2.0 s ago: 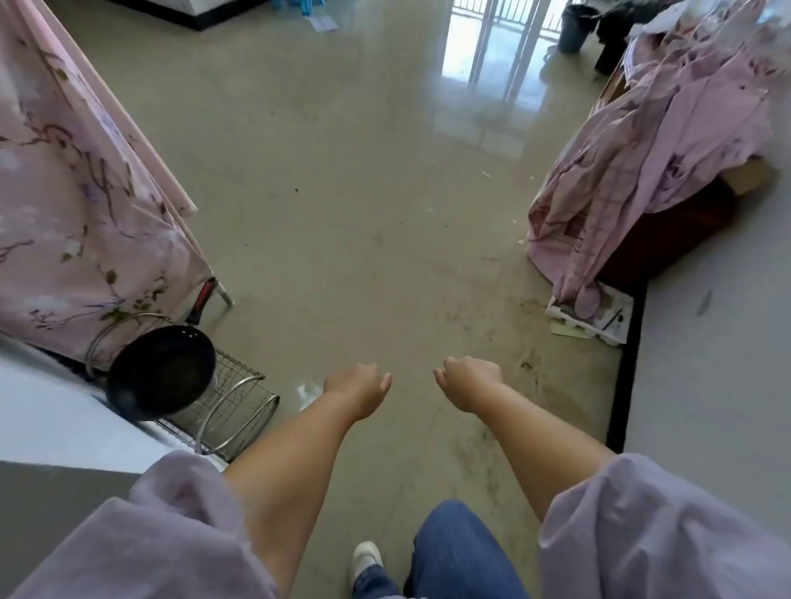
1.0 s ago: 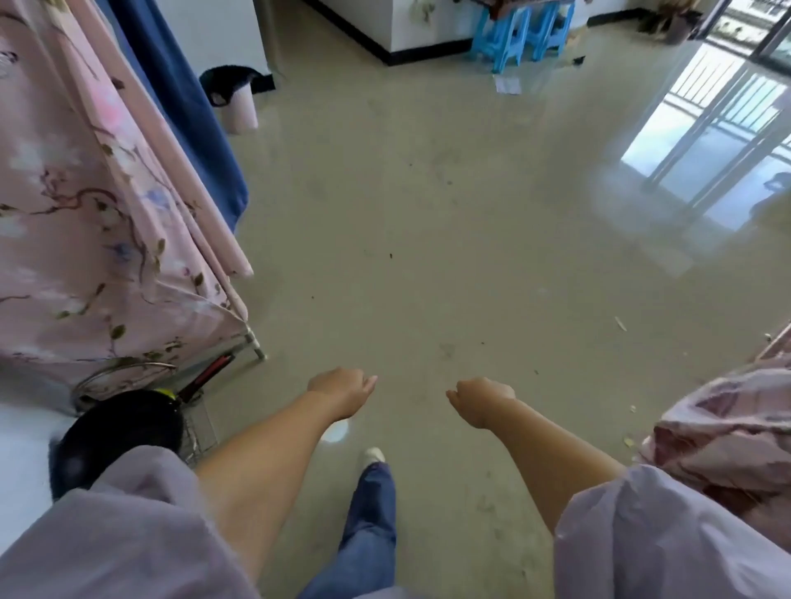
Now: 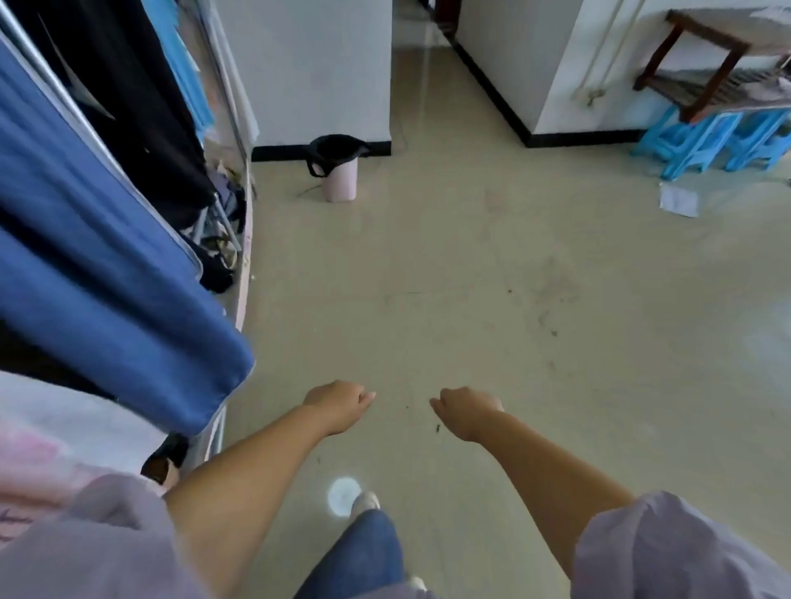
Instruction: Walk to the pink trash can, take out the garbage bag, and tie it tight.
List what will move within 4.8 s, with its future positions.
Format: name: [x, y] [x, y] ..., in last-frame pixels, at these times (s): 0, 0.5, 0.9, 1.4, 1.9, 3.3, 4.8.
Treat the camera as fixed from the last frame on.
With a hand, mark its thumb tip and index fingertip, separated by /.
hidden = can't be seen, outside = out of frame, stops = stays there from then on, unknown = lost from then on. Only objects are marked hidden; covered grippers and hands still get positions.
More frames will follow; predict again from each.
left hand: [373, 390]/[356, 409] [385, 226]/[373, 244] [385, 153]/[378, 171] [367, 111]/[362, 127] [342, 97]/[340, 102] [324, 162]/[319, 167] [312, 149]/[314, 147]
right hand: [434, 396]/[447, 403] [427, 229]/[435, 243] [427, 151]/[435, 163] [403, 108]/[409, 119] [380, 93]/[386, 103] [356, 153]/[360, 153] [363, 139]/[363, 139]

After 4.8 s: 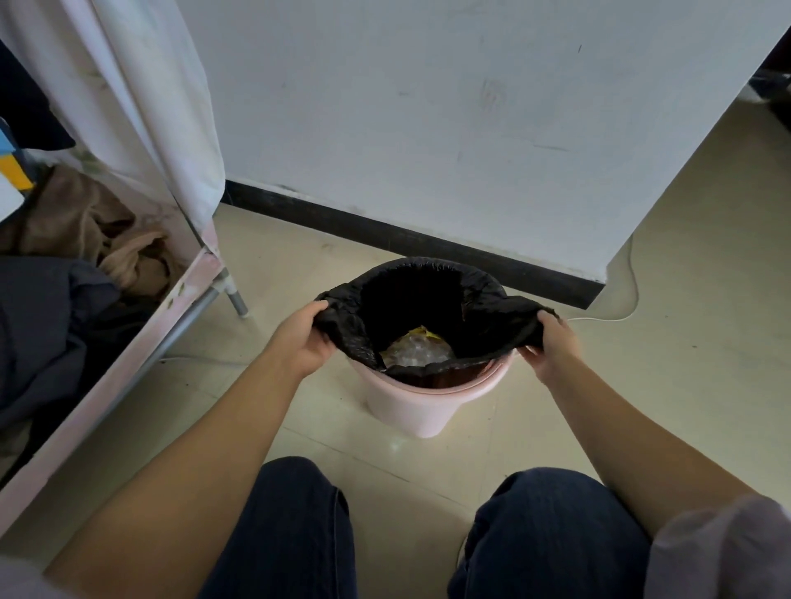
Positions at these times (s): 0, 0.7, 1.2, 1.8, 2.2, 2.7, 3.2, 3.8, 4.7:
black garbage bag: [429, 319] [408, 324] [406, 331] [425, 345] [427, 348] [429, 352] [436, 306] [529, 221] [498, 402]
pink trash can: [424, 389] [424, 389] [424, 389] [424, 389] [424, 389] [424, 389] [420, 363] [343, 325] [361, 316]
left hand: [332, 305]/[346, 299] [384, 303]/[403, 303] [337, 316]/[333, 325] [399, 303]/[412, 325] [415, 311]/[423, 310] [419, 315]/[435, 311] [354, 360]/[355, 351] [308, 352]/[288, 353] [476, 373]/[463, 380]
right hand: [533, 315]/[533, 311] [414, 338]/[409, 322] [443, 344]/[437, 353] [435, 341]/[421, 341] [446, 363]/[421, 361] [447, 327]/[439, 330] [481, 253]/[467, 253] [588, 135]/[589, 121] [515, 375]/[514, 361]

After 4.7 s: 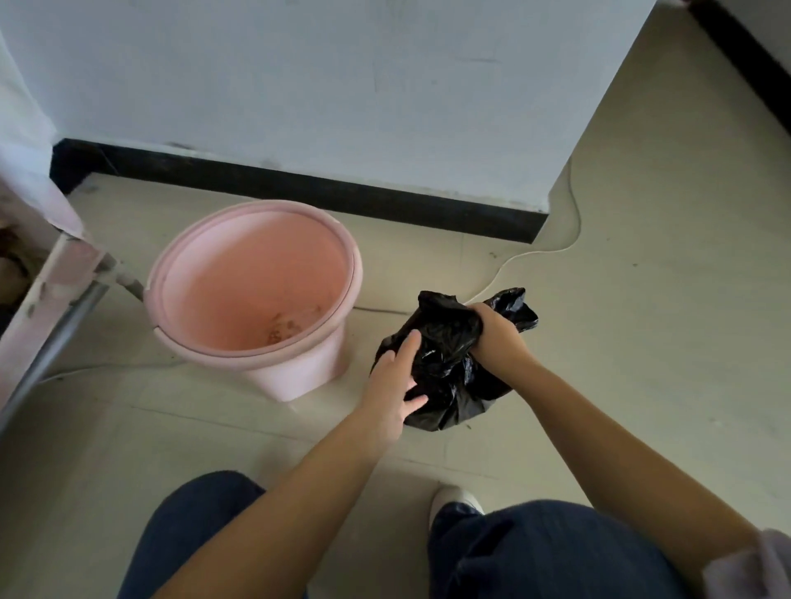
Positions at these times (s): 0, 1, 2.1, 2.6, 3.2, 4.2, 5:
black garbage bag: [447, 361] [427, 323] [426, 334] [465, 364] [434, 400] [433, 412] [433, 416]
left hand: [417, 336]/[407, 344] [313, 200]/[322, 225] [319, 188]/[325, 192] [482, 234]/[494, 203] [445, 311]/[454, 316] [332, 389]/[337, 400] [407, 344]/[411, 339]
right hand: [462, 329]/[460, 313] [533, 261]/[503, 285] [645, 167]/[645, 176] [455, 255]/[470, 284] [478, 313]/[478, 326] [559, 328]/[550, 342] [486, 280]/[485, 295]

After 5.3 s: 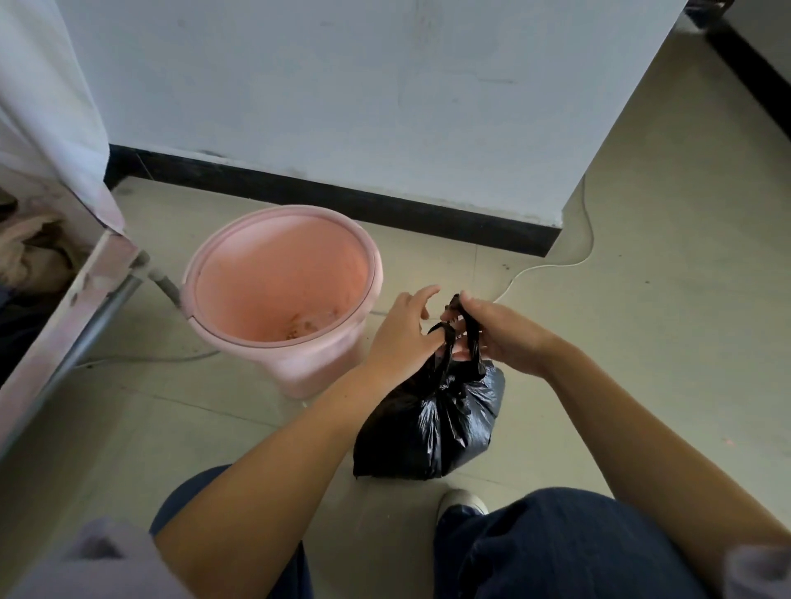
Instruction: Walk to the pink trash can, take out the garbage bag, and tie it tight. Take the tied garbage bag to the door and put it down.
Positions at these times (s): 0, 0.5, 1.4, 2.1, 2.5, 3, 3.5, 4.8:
black garbage bag: [433, 414] [438, 413] [495, 300] hidden hidden hidden hidden hidden
left hand: [446, 323]/[441, 285] [456, 341]/[446, 357] [501, 267]/[481, 286] unknown
right hand: [450, 297]/[437, 326] [466, 335]/[486, 354] [536, 269]/[547, 286] unknown

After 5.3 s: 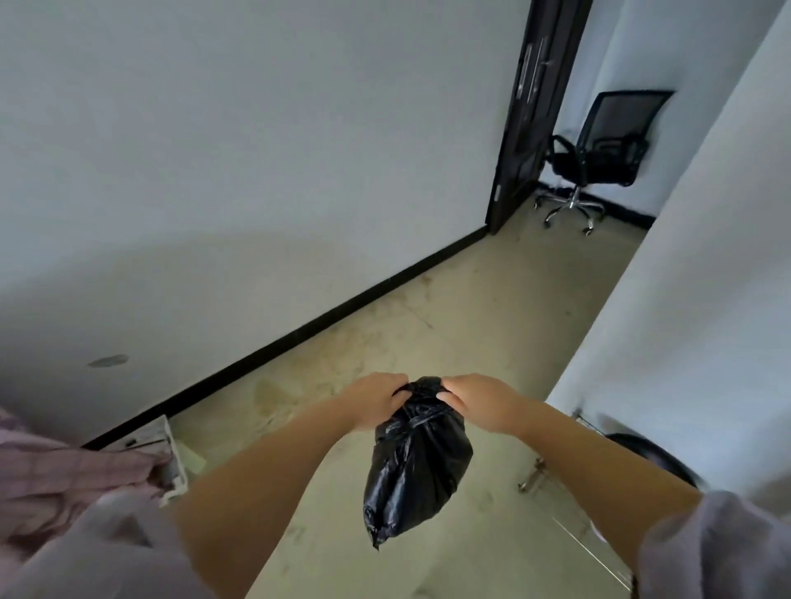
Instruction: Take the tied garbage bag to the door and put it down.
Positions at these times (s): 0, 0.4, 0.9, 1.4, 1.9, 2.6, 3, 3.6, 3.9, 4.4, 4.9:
black garbage bag: [417, 461] [421, 331] [458, 257] [492, 217] [498, 191] [494, 216] [479, 239] stops
left hand: [410, 386]/[398, 396] [421, 270]/[413, 278] [463, 201]/[456, 203] [495, 172]/[490, 176] [501, 151]/[499, 157] [469, 177]/[470, 173] [454, 183]/[457, 178] [456, 183]/[460, 177] [465, 169]/[468, 165] [450, 122]/[449, 125] [420, 143]/[415, 148]
right hand: [439, 388]/[456, 397] [442, 270]/[449, 280] [480, 202]/[484, 212] [509, 168]/[513, 176] [513, 149]/[518, 153] [491, 185]/[494, 188] [483, 210]/[486, 215] [485, 210]/[484, 205] [487, 168]/[485, 168] [478, 123]/[477, 128] [446, 131]/[445, 138]

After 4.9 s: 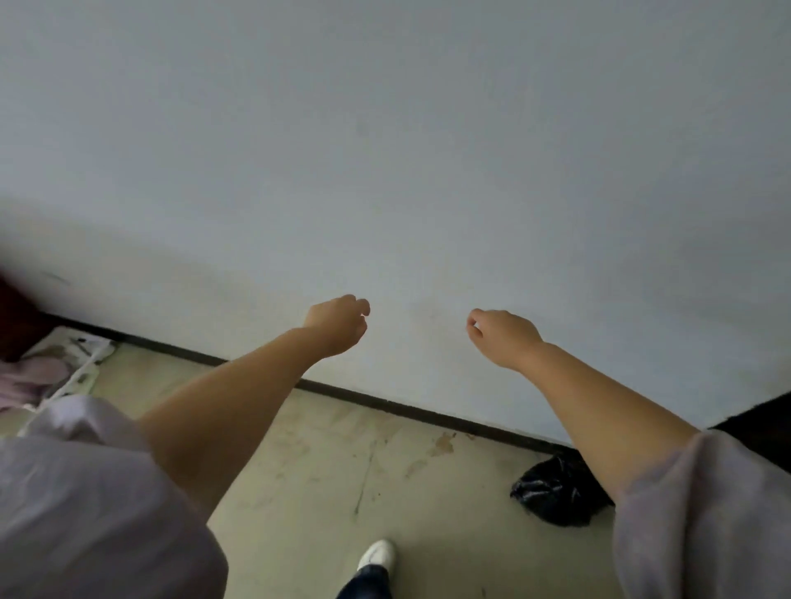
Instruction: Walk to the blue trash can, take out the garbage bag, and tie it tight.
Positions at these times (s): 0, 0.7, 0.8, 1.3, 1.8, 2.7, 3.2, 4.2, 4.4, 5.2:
left hand: [360, 312]/[366, 309] outside outside outside outside outside outside outside outside outside
right hand: [473, 321]/[474, 330] outside outside outside outside outside outside outside outside outside

